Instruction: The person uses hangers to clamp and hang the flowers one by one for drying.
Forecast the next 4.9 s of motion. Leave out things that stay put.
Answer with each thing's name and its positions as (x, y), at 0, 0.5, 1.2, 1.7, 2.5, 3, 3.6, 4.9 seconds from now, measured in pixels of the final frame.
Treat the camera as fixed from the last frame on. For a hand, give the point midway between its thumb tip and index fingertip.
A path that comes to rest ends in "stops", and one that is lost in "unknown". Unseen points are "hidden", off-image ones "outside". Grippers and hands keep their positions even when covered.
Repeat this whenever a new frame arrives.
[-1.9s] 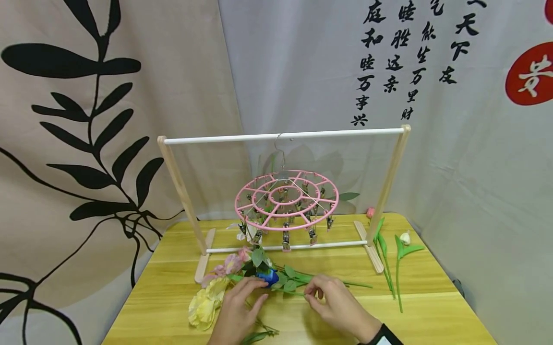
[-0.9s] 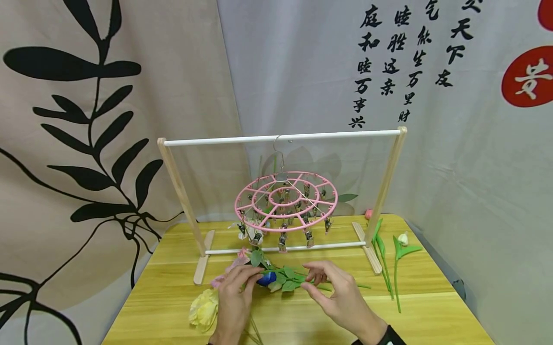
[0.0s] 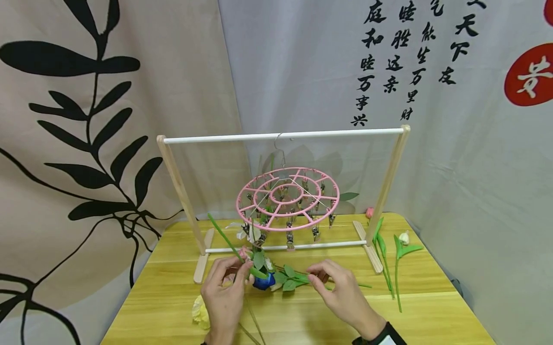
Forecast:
pink tulip with green leaves: (245, 263) (257, 271) (270, 275) (271, 275) (274, 273) (277, 271) (278, 271) (243, 256)
left hand: (247, 262) (257, 265) (274, 270) (274, 268) (274, 262) (277, 260) (275, 260) (233, 244)
right hand: (304, 274) (293, 245) (277, 246) (275, 249) (273, 248) (272, 249) (269, 248) (289, 288)

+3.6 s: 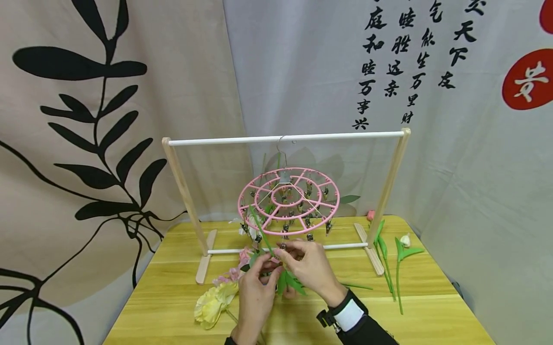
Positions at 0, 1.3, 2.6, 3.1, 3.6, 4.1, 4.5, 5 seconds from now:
pink tulip with green leaves: (281, 268) (249, 255) (262, 259) stops
yellow flower: (214, 304) (214, 304) (210, 302) (216, 285) (229, 277) (233, 293) (255, 316) (273, 318)
left hand: (277, 261) (236, 244) (261, 285) (257, 287) (263, 293) (265, 296) (264, 290) (270, 281)
right hand: (272, 248) (291, 288) outside (275, 318) (296, 295) (303, 273) (303, 247) (288, 243)

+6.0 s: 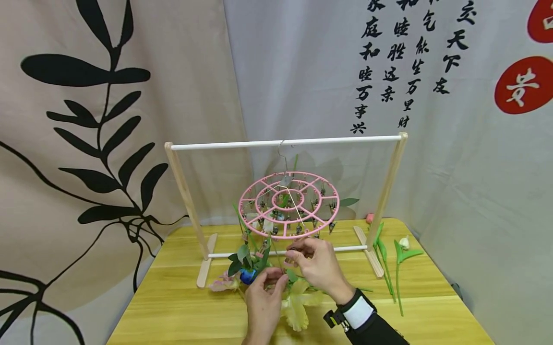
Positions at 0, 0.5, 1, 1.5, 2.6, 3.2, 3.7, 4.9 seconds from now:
yellow flower: (297, 307) (297, 301) (296, 298) (293, 296) (275, 292) (256, 276) (245, 269) (249, 262)
left hand: (283, 273) (285, 271) (284, 270) (280, 266) (260, 260) (236, 247) (227, 244) (255, 264)
right hand: (283, 252) (279, 253) (278, 252) (277, 251) (275, 261) (304, 279) (315, 284) (325, 294)

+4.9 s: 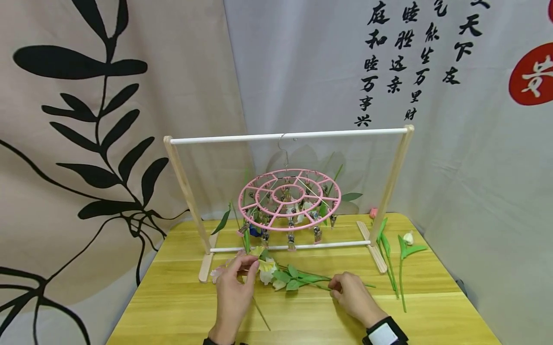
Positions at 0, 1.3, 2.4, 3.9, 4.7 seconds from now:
white rose with leafy stem: (283, 276) (288, 275) (293, 284) (283, 282) (284, 282)
left hand: (255, 261) (292, 271) (283, 271) (267, 262) (268, 261)
right hand: (326, 291) (314, 258) (288, 248) (263, 243) (266, 243)

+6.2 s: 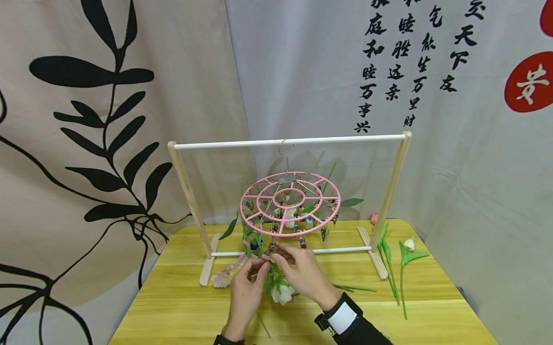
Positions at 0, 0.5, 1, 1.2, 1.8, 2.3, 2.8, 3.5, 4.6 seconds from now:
white rose with leafy stem: (278, 286) (267, 279) (257, 277) (253, 277) (277, 279) stops
pink rose with thin stem: hidden (266, 262) (266, 262) (266, 262) (268, 264) (269, 265) (270, 262) (272, 264) (293, 270)
left hand: (265, 262) (254, 259) (245, 255) (241, 255) (240, 263) (257, 272) (287, 274) (292, 268) (288, 261)
right hand: (269, 248) (279, 271) (311, 276) (325, 281) (332, 290) (333, 286) (328, 266) (325, 264) (313, 262)

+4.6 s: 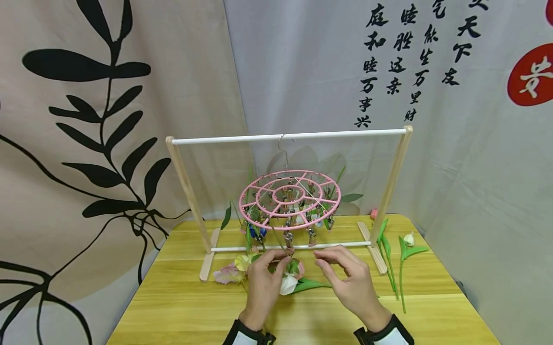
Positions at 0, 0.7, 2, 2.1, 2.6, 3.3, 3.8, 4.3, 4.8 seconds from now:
pink rose with thin stem: (292, 265) (297, 279) (297, 286) (297, 286) (297, 288) (298, 287) (298, 285) (295, 284) (300, 284)
left hand: (288, 257) (283, 261) (283, 262) (283, 261) (284, 262) (285, 259) (281, 256) (276, 251) (276, 251)
right hand: (313, 258) (286, 245) (274, 243) (274, 244) (277, 244) (275, 243) stops

